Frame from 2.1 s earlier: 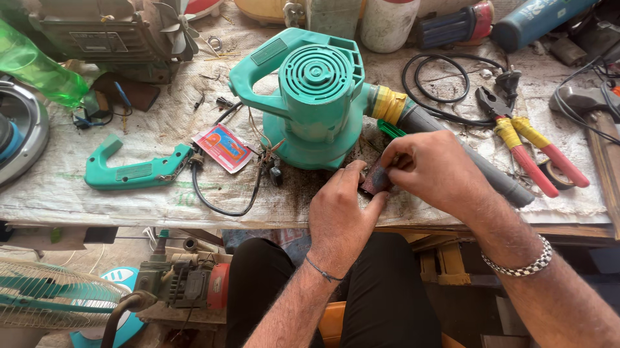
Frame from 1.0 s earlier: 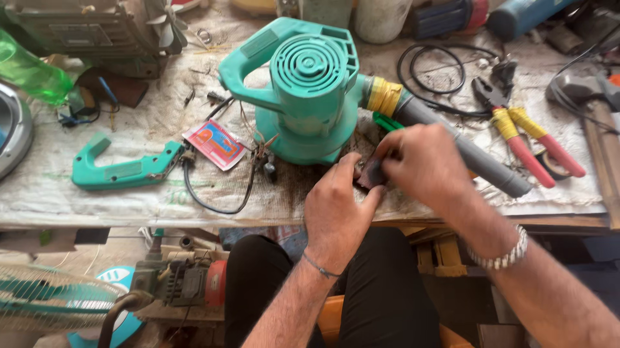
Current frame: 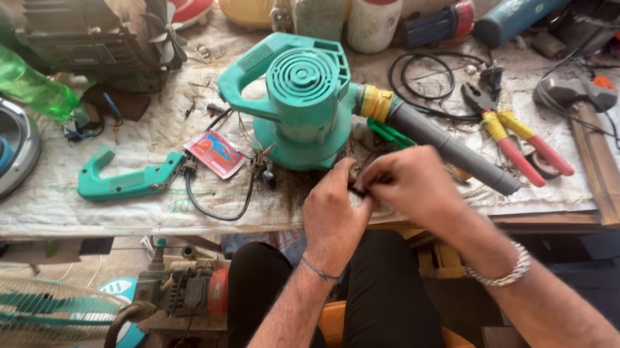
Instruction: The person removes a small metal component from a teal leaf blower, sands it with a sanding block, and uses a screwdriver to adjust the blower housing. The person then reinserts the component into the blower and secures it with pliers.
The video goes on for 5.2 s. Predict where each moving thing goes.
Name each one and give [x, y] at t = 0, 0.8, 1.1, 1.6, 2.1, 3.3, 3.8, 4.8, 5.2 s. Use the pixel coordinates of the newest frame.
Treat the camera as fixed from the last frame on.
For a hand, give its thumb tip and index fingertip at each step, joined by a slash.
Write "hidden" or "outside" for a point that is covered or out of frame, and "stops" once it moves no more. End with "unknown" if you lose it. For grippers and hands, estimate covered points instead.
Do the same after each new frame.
dark red sanding block: [357, 186] [373, 171] [373, 172] [368, 175] [358, 183] [373, 172] [374, 172] [377, 171] [361, 179]
small dark carbon brush: hidden [398, 149] [389, 154] hidden hidden [391, 162] [383, 171] [423, 149] hidden
left hand: [372, 194]/[351, 161] [377, 192]/[352, 161] [377, 193]/[352, 161] [377, 194]/[351, 160] [371, 190]/[350, 158] [379, 190]/[357, 159] [380, 183]/[379, 162] [379, 192]/[361, 165] [353, 195]/[341, 171]
right hand: [377, 188]/[367, 177] [408, 148]/[405, 135] [392, 165]/[396, 148] [382, 172]/[378, 159] [368, 182]/[363, 176] [402, 157]/[393, 150] [394, 178]/[388, 166] [426, 159]/[431, 145] [421, 164]/[426, 155]

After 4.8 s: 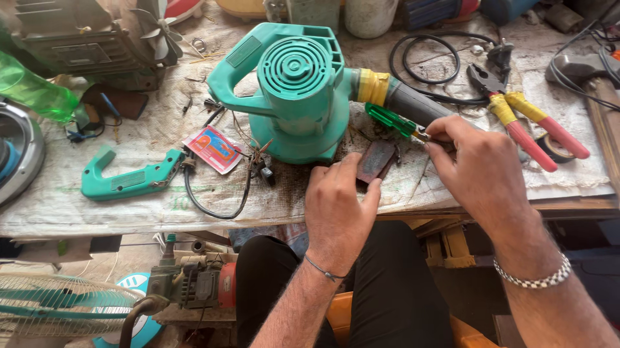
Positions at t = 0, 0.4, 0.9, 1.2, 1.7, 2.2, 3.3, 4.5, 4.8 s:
dark red sanding block: [375, 161] [358, 171] [335, 154] [365, 170] [376, 165] [387, 160] stops
small metal spring with brass cap: hidden hidden hidden hidden hidden [410, 140] [412, 139] [395, 144] [387, 140]
left hand: [377, 184]/[358, 155] [350, 187]/[337, 163] [325, 176]/[313, 165] [351, 184]/[344, 169] [381, 141]/[384, 133] [404, 134]/[401, 111] [402, 136]/[397, 120] [385, 145]/[384, 126] [380, 145]/[379, 130]
right hand: [427, 147]/[431, 132] [421, 153]/[427, 142] [444, 149]/[456, 142] [428, 157]/[427, 148] [420, 149]/[421, 142] [430, 146]/[434, 142] [428, 155]/[439, 141] [418, 154]/[423, 144] [458, 131]/[460, 126]

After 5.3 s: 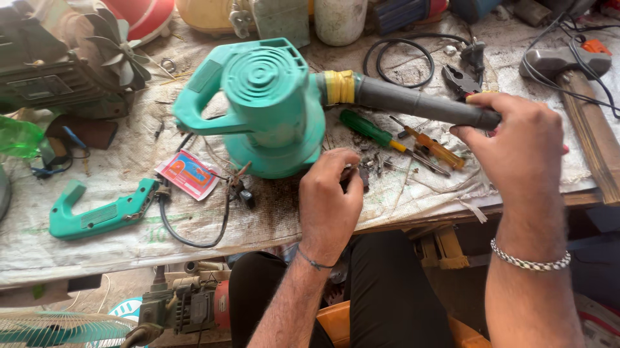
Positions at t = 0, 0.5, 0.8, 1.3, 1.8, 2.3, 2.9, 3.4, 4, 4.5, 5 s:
small dark carbon brush: hidden hidden [399, 116] [388, 152] [368, 165] [361, 164] [361, 165] [360, 166] [359, 164] [359, 162] [362, 171]
small metal spring with brass cap: [351, 166] [355, 164] [358, 163] [363, 161] [359, 164] [358, 182] [358, 183] [357, 184] [355, 184] [355, 184] hidden
left hand: [356, 171]/[356, 157] [346, 171]/[354, 151] [352, 174]/[355, 152] [365, 173]/[360, 155] [359, 176]/[355, 164] [354, 178]/[351, 160] [351, 177]/[352, 163] [352, 179]/[352, 166] [351, 178]/[350, 166] [351, 178]/[350, 165] [354, 184]/[354, 171]
right hand: [454, 131]/[468, 101] [409, 138]/[401, 128] [401, 123]/[402, 113] [388, 164]/[389, 149] [379, 169]/[376, 162] [370, 166]/[366, 160] [369, 169]/[365, 162] [369, 169]/[366, 163] [364, 176]/[368, 160] [363, 174]/[367, 158] [371, 181]/[374, 168]

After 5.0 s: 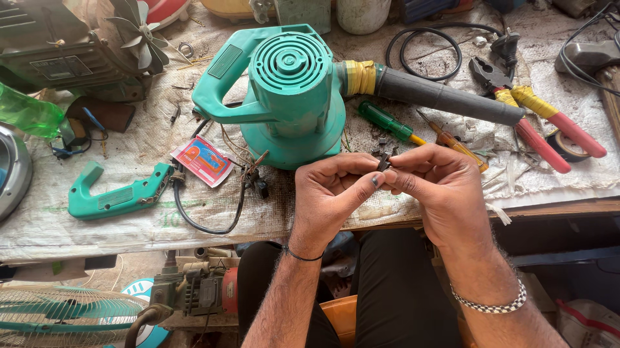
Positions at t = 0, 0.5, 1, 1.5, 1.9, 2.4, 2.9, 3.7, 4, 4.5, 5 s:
red and yellow handled pliers: [526, 111] [526, 111] [526, 111] [526, 111] [526, 111] [526, 111] [526, 111] [526, 111] [527, 108] [502, 167] [462, 184]
small dark carbon brush: [383, 164] [386, 170] [387, 169] [387, 172] [385, 177] [385, 175] [384, 174] [384, 171] [386, 170] [401, 172] [397, 178]
small metal spring with brass cap: hidden hidden hidden [371, 200] [375, 202] [377, 201] [377, 200] [379, 200] [380, 199] [388, 207] [382, 201]
left hand: [374, 178]/[374, 164] [380, 184]/[379, 167] [382, 181]/[381, 168] [379, 182]/[381, 171] [373, 180]/[378, 172] [374, 180]/[378, 172] [376, 181]/[378, 174] [379, 181]/[377, 177] [379, 179]/[377, 173] [387, 183]/[380, 182] [381, 177]/[374, 174]
right hand: [392, 176]/[396, 162] [399, 176]/[402, 169] [399, 175]/[400, 168] [397, 183]/[402, 171] [397, 181]/[396, 170] [398, 180]/[397, 170] [395, 180]/[394, 170] [521, 120]/[537, 99] [528, 121]/[536, 110] [500, 213]/[493, 194] [477, 225]/[455, 195]

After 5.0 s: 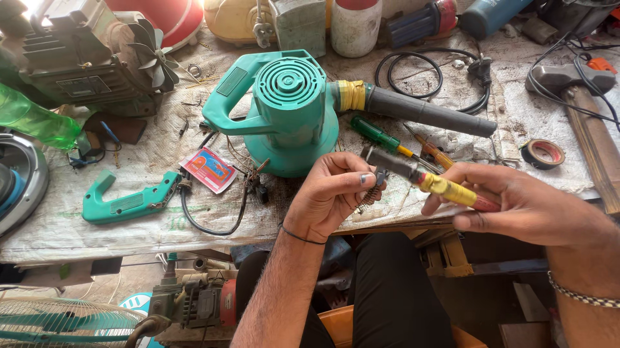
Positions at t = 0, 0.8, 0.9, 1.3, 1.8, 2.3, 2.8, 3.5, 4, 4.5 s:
red and yellow handled pliers: [436, 184] [434, 189] [434, 188] [434, 177] [503, 110] [512, 124] stops
small dark carbon brush: [381, 179] [384, 182] [384, 181] [385, 174] [389, 170] [396, 168] [391, 166] [372, 176] [381, 165] [370, 169]
small metal spring with brass cap: [368, 199] [370, 202] [370, 200] [371, 194] [377, 192] [393, 189] [385, 183] [368, 193] [401, 143] [381, 161]
left hand: [367, 178]/[361, 176] [369, 180]/[365, 177] [368, 179]/[364, 175] [372, 170]/[369, 166] [378, 173]/[377, 168] [391, 172]/[390, 163] [385, 169]/[385, 161] [374, 178]/[362, 146] [351, 192]/[343, 165] [365, 188]/[352, 175]
right hand: [454, 222]/[435, 197] [460, 226]/[438, 194] [458, 223]/[435, 187] [450, 214]/[438, 190] [488, 149]/[512, 128] [425, 176]/[429, 148] [416, 156]/[418, 135] [380, 184]/[367, 165] [386, 162]/[387, 152] [374, 176]/[373, 169]

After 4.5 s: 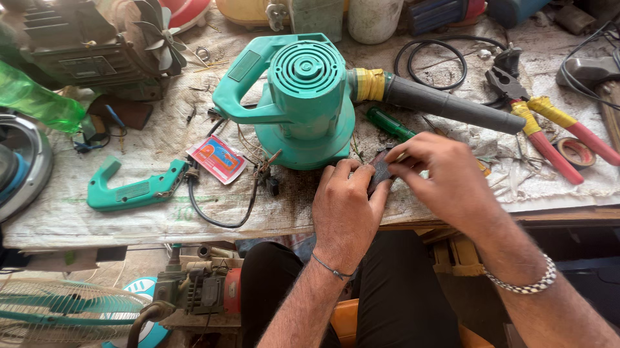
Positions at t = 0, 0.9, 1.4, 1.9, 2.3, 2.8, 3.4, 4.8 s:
small dark carbon brush: [389, 164] hidden hidden hidden hidden [427, 166] [390, 156] [403, 171]
small metal spring with brass cap: [402, 157] [407, 161] [410, 164] [401, 183] [409, 173] [445, 152] [402, 145] [417, 163]
left hand: [385, 185]/[371, 171] [380, 195]/[365, 185] [383, 199]/[362, 186] [387, 205]/[363, 186] [391, 208]/[365, 186] [384, 199]/[365, 187] [375, 195]/[365, 184] [366, 182]/[363, 160]
right hand: [393, 172]/[392, 165] [381, 171]/[375, 167] [387, 162]/[387, 155] [382, 180]/[379, 174] [387, 168]/[385, 165] [442, 165]/[436, 155] [389, 158]/[397, 141] [411, 178]/[425, 152]

